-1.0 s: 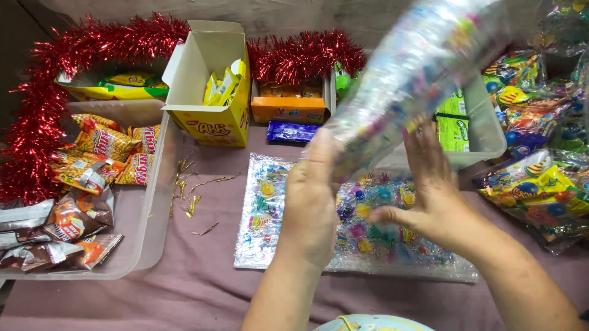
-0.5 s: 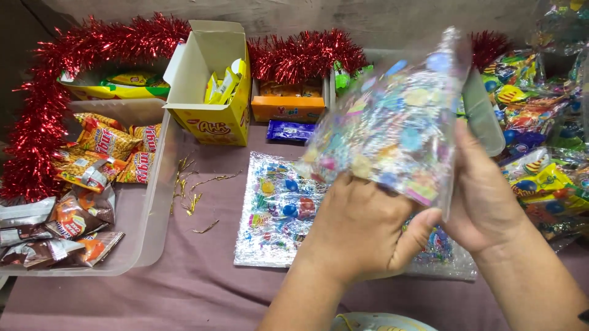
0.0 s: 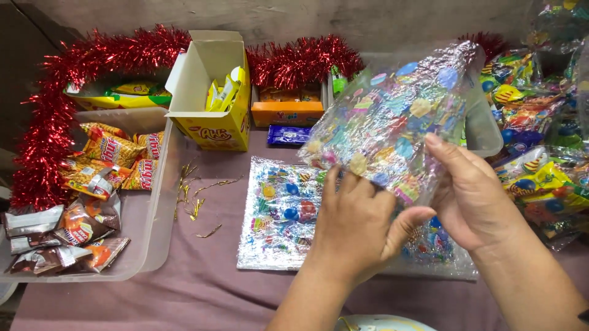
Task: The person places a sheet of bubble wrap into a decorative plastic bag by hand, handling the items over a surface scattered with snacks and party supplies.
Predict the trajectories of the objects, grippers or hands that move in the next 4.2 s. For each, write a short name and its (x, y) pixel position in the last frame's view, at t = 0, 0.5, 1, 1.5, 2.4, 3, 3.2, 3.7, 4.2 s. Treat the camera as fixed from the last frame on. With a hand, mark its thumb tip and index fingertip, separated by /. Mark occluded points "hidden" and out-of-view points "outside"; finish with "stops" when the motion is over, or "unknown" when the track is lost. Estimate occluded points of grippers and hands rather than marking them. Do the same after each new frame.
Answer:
clear plastic bag with colorful party print: (396, 129) (366, 126) (355, 118) (347, 102) (357, 94) (364, 104) (357, 103) (327, 98) (354, 118)
left hand: (427, 215)/(392, 203) (366, 163)/(357, 178) (372, 157)/(383, 161) (279, 144)/(292, 146) (319, 137)/(346, 124) (343, 142)/(360, 143) (328, 137)/(337, 134) (274, 128)/(296, 138) (283, 127)/(293, 136)
right hand: (429, 141)/(424, 142) (388, 193)/(444, 112) (416, 187)/(408, 120) (426, 165)/(420, 117) (419, 172)/(422, 125) (425, 161)/(432, 120) (388, 182)/(422, 118) (474, 115)/(460, 77) (441, 127)/(443, 119)

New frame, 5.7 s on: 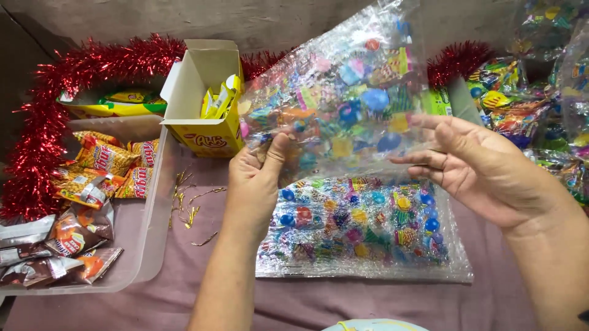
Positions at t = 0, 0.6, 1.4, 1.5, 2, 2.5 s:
clear plastic bag with colorful party print: (336, 103) (338, 113) (337, 121) (340, 120) (333, 152) (337, 157)
left hand: (285, 137)/(298, 132) (236, 116)/(236, 99) (289, 133)/(276, 103) (297, 133)/(287, 109) (246, 129)/(248, 125) (249, 123)/(251, 124)
right hand: (436, 128)/(405, 117) (415, 147)/(411, 167) (438, 139)/(405, 156) (417, 160)/(406, 144) (401, 187)/(391, 182) (401, 188)/(390, 188)

